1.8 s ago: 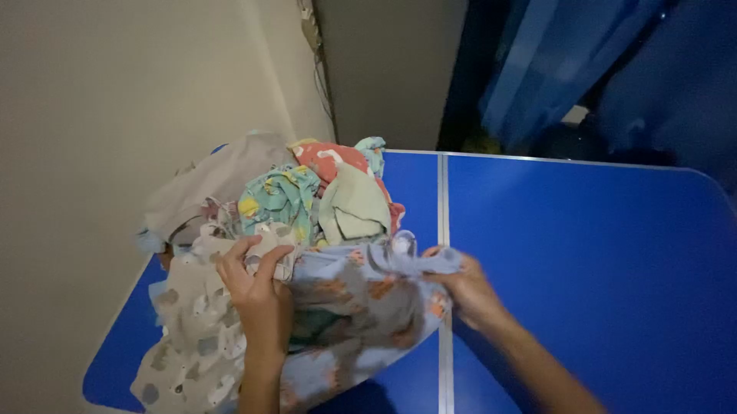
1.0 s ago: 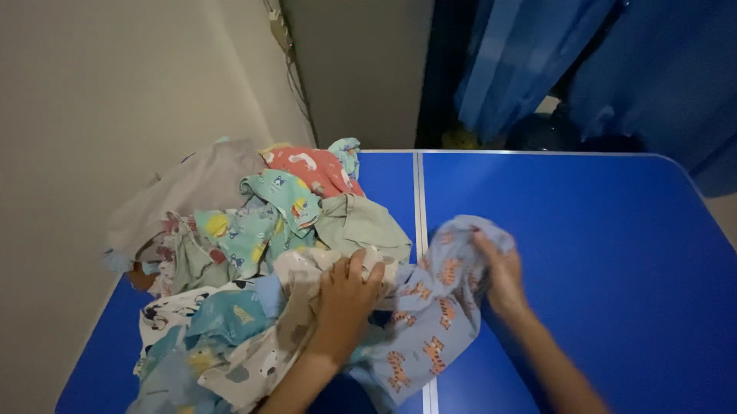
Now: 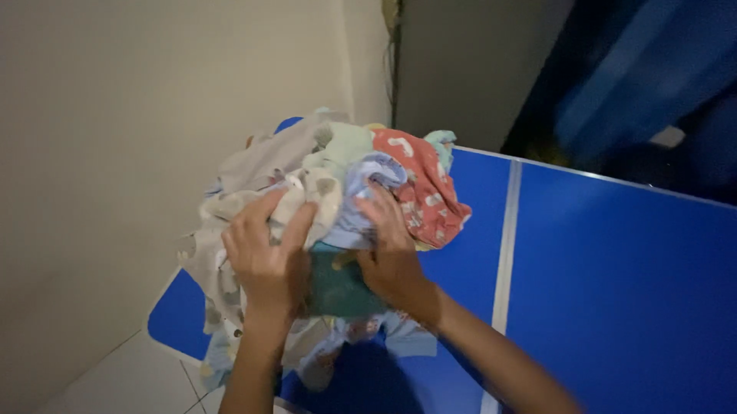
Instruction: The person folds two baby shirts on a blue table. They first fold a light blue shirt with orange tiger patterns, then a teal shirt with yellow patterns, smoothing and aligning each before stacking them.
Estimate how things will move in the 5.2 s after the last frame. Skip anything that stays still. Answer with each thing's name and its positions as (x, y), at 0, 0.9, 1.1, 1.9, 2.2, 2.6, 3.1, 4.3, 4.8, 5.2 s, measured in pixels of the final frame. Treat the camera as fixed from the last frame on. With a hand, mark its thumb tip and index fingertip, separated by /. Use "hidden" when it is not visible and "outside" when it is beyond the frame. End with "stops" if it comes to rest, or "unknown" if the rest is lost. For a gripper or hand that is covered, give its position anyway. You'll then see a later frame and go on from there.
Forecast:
light blue tiger-print baby pants: (366, 201) (390, 211) (392, 217) (508, 235) (597, 269) (552, 295) (567, 238) (524, 315) (551, 297) (551, 298)
beige baby garment with gray spots: (236, 247) (255, 260) (235, 273) (252, 261) (268, 248) stops
left hand: (311, 212)/(316, 205) (316, 233)/(325, 220) (272, 215)/(278, 211) (335, 259)/(338, 208) (370, 255)/(390, 218) (564, 309)/(589, 202) (552, 199)/(559, 188) (467, 264)/(459, 267) (473, 257)/(450, 219) (471, 271)/(464, 265)
right hand: (360, 240)/(354, 198) (412, 207)/(421, 201) (435, 188)/(440, 181) (578, 165)/(563, 170) (685, 203)/(653, 208) (578, 255)/(566, 247) (636, 286)/(650, 277) (612, 296)/(626, 294) (661, 299)/(666, 290) (629, 407)/(632, 393)

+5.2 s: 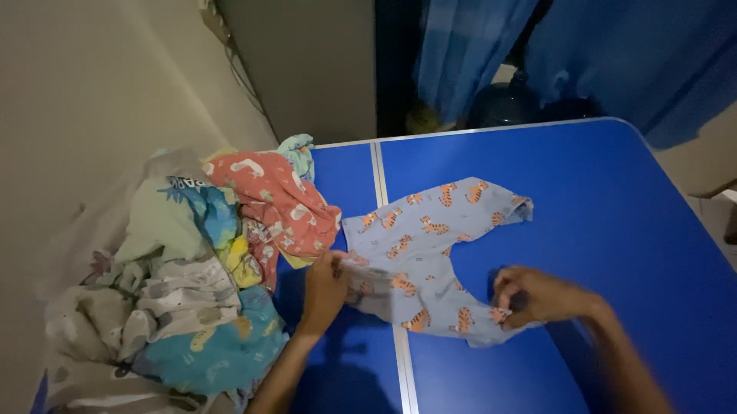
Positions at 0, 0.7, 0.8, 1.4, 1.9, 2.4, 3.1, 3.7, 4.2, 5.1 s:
light blue tiger-print baby pants: (424, 259) (426, 261) (428, 261) (432, 269) (422, 288) (422, 287) (434, 278) (442, 279) (438, 277) (432, 273)
left hand: (353, 260)/(347, 257) (352, 264)/(339, 247) (353, 266)/(342, 244) (415, 273)/(398, 225) (405, 327)/(384, 250) (413, 288)/(396, 239) (463, 375)/(484, 363) (416, 302)/(408, 254) (411, 278)/(423, 257) (423, 350)/(416, 344)
right hand: (502, 329)/(503, 315) (558, 294)/(560, 261) (549, 289)/(552, 267) (461, 342)/(465, 344) (502, 224)/(501, 218) (465, 243)/(457, 228) (453, 255)/(438, 231) (504, 340)/(509, 319) (503, 310)/(493, 300) (450, 341)/(446, 325)

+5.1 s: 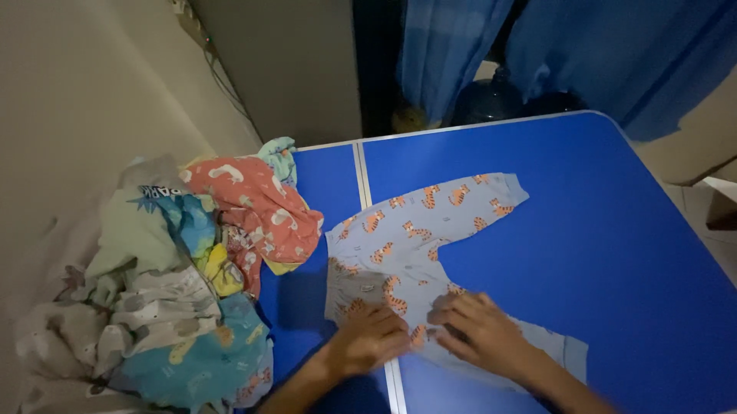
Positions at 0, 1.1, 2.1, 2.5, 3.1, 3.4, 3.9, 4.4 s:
light blue tiger-print baby pants: (417, 270) (430, 223) (430, 288) (421, 289) (418, 303) (437, 305) (430, 305) (429, 306)
left hand: (410, 349)/(403, 343) (358, 217)/(348, 216) (395, 283)/(391, 274) (432, 353)/(450, 335) (348, 280)/(348, 279) (354, 326)/(357, 315) (328, 319)/(315, 308) (323, 322)/(327, 321)
right hand: (436, 338)/(432, 322) (520, 180)/(526, 165) (511, 264)/(512, 252) (431, 296)/(418, 263) (424, 303)/(422, 264) (376, 327)/(367, 291) (352, 289)/(341, 282) (340, 281)/(341, 281)

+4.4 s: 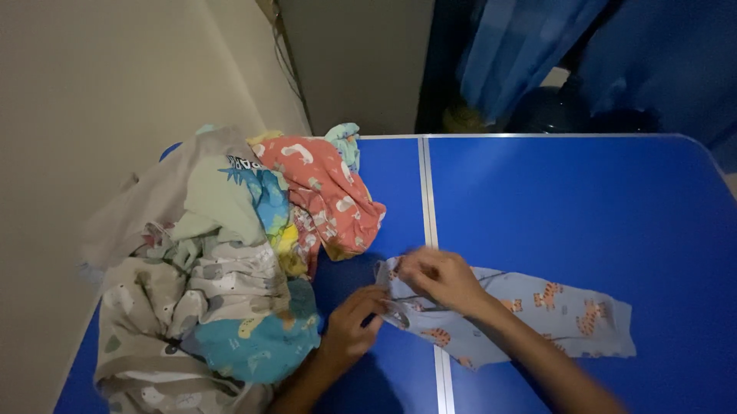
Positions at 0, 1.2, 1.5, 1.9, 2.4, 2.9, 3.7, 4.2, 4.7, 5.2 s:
light blue tiger-print baby pants: (497, 313) (488, 313) (484, 311) (495, 309) (493, 310) (495, 310) (490, 309) (487, 308) (453, 299) (440, 301)
left hand: (382, 311)/(387, 310) (389, 274)/(372, 275) (385, 267)/(369, 277) (411, 265)/(398, 250) (444, 251)/(437, 251) (490, 358)/(497, 297) (457, 320)/(448, 253) (461, 315)/(459, 304) (462, 286)/(481, 281) (417, 287)/(415, 257)
right hand: (407, 273)/(404, 273) (411, 260)/(418, 253) (469, 269)/(476, 263) (555, 294)/(565, 291) (572, 295)/(583, 299) (502, 334)/(496, 283) (566, 308)/(580, 275) (577, 307)/(593, 317) (488, 285)/(489, 264) (473, 279)/(464, 272)

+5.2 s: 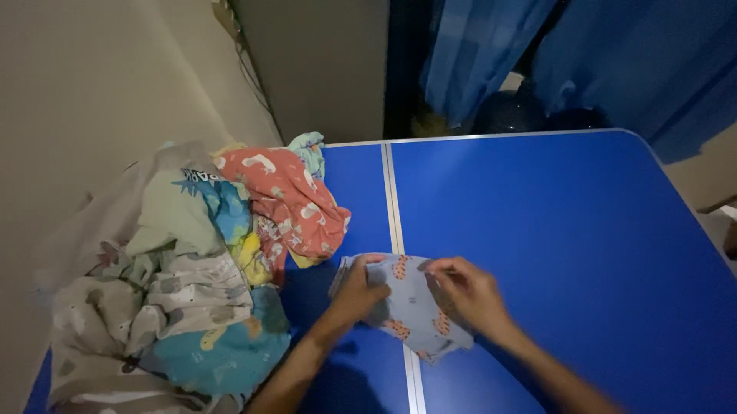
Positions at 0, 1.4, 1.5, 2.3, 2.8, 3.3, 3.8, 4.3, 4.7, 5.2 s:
light blue tiger-print baby pants: (409, 301) (405, 290) (404, 290) (421, 293) (391, 286) (384, 286) (380, 289) (382, 295) (393, 303) (407, 323)
left hand: (387, 290)/(384, 260) (417, 318)/(418, 302) (435, 350)/(429, 310) (408, 341)/(422, 318) (357, 301)/(349, 286) (348, 291)/(339, 287) (351, 288)/(342, 281) (354, 297)/(340, 278) (371, 308)/(374, 287) (407, 329)/(377, 279)
right hand: (437, 277)/(428, 271) (455, 295)/(445, 278) (455, 289)/(452, 272) (484, 305)/(456, 289) (412, 250)/(407, 254) (400, 249)/(404, 257) (379, 300)/(362, 269) (364, 313)/(365, 271) (398, 301)/(409, 274) (404, 291)/(415, 291)

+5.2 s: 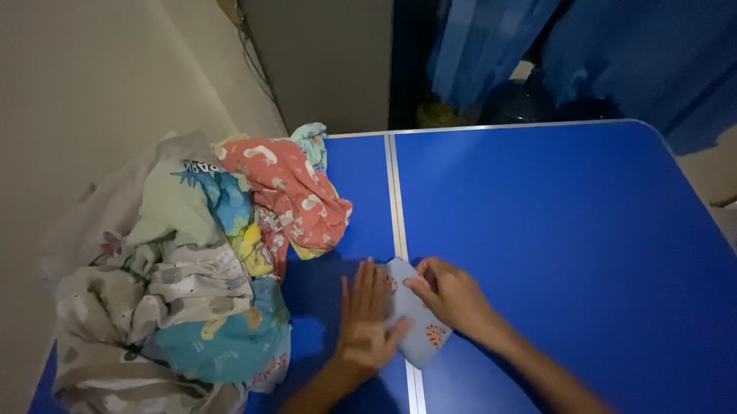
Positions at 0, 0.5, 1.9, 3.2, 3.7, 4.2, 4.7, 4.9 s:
light blue tiger-print baby pants: (409, 313) (412, 311) (711, 303) hidden (675, 345) stops
teal baby garment with yellow patterns: (223, 342) (223, 342) (223, 342) (232, 339) (349, 317) (404, 294) (470, 261) (482, 269)
beige baby garment with gray spots: (138, 313) (138, 313) (138, 313) (138, 313) (176, 335) (201, 332) (258, 339) (257, 334)
left hand: (410, 318)/(380, 269) (430, 342)/(393, 270) (645, 347)/(642, 291) (309, 336)/(295, 299) (302, 318)/(286, 291) (321, 303)/(319, 283) (369, 320)/(347, 289) (367, 324)/(351, 301)
right hand: (407, 281)/(419, 281) (426, 286)/(426, 264) (647, 313)/(643, 275) (311, 313)/(295, 285) (406, 300)/(413, 305) (465, 267)/(457, 244) (572, 221)/(568, 218) (583, 207)/(589, 198)

